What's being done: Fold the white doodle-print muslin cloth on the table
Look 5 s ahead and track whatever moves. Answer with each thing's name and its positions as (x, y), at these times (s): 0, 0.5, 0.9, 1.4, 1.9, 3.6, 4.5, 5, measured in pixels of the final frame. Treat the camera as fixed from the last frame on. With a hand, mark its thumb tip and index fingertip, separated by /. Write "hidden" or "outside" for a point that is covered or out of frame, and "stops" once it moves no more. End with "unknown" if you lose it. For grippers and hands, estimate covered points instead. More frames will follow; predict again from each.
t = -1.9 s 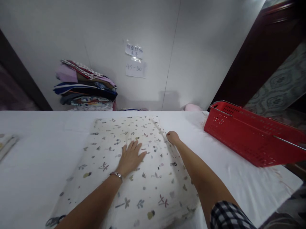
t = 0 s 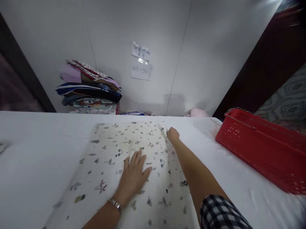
white doodle-print muslin cloth: (127, 176) (127, 171) (128, 169) (127, 167) (130, 169) (138, 185) (137, 182) (130, 179)
left hand: (150, 168)/(145, 156) (149, 168)/(145, 158) (148, 168)/(145, 158) (148, 169)/(146, 159) (148, 168)/(146, 158) (111, 143)/(105, 138) (138, 146)/(136, 142) (175, 160)/(173, 155)
right hand: (169, 132)/(169, 131) (166, 127)/(166, 126) (165, 126)/(166, 124) (166, 122)/(166, 121) (168, 125)/(166, 125) unknown

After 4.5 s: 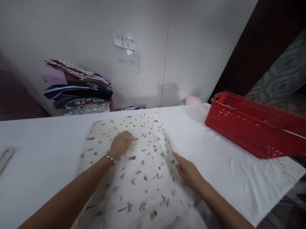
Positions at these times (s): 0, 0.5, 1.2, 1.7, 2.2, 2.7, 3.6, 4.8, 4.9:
white doodle-print muslin cloth: (134, 167) (127, 165) (127, 172) (124, 173) (123, 172) (122, 181) (124, 183) (124, 175) (124, 175)
left hand: (132, 138)/(130, 135) (166, 146)/(165, 142) (182, 164)/(185, 160) (175, 195)/(181, 195) (182, 199)/(184, 199) (189, 198)/(192, 200) (195, 200)/(200, 204) (184, 202)/(186, 199) (185, 202)/(187, 200)
right hand: (178, 167)/(173, 152) (177, 169)/(170, 158) (192, 193)/(190, 195) (201, 191)/(197, 187) (199, 190)/(200, 191) (197, 199)/(197, 200) (202, 200)/(198, 194) (199, 188)/(199, 189) (199, 188)/(199, 188)

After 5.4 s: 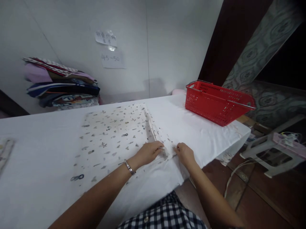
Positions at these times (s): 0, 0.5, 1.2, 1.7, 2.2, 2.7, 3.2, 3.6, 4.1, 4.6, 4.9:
left hand: (162, 149)/(164, 149) (162, 149)/(163, 151) (167, 145)/(172, 141) (159, 147)/(163, 149) (160, 148)/(166, 150) (167, 143)/(172, 143) (169, 142)/(168, 142) (167, 143)/(169, 145) (165, 146)/(168, 136) (148, 124)/(151, 125) (146, 123)/(149, 124)
right hand: (176, 149)/(177, 150) (173, 144)/(174, 146) (172, 148)/(170, 142) (173, 147)/(175, 149) (172, 143)/(173, 144) (170, 145)/(170, 135) (171, 144)/(171, 133) (172, 142)/(171, 132) (170, 146)/(170, 137) (173, 151)/(172, 143) (173, 152)/(171, 145)

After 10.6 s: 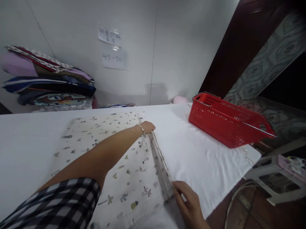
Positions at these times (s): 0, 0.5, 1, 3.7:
white doodle-print muslin cloth: (113, 164) (114, 163) (115, 172) (110, 152)
left hand: (149, 132)/(152, 132) (149, 132)/(152, 134) (141, 126)/(143, 128) (154, 139)/(156, 139)
right hand: (176, 194)/(172, 186) (176, 193)/(171, 186) (177, 192)/(175, 180) unknown

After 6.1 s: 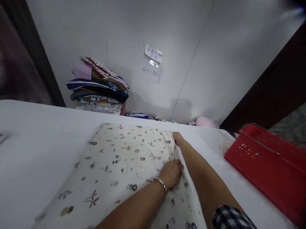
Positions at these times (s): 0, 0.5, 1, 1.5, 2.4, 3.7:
white doodle-print muslin cloth: (125, 174) (125, 174) (125, 174) (126, 173) (127, 175) (144, 173)
left hand: (178, 171)/(181, 173) (179, 171)/(181, 173) (178, 172)/(180, 173) (178, 172)/(181, 173) (184, 169)/(184, 172) (119, 126)/(115, 124)
right hand: (168, 130)/(168, 131) (169, 131)/(169, 132) (171, 130)/(170, 132) (172, 127)/(172, 129) (171, 126)/(171, 123) (173, 132)/(172, 129)

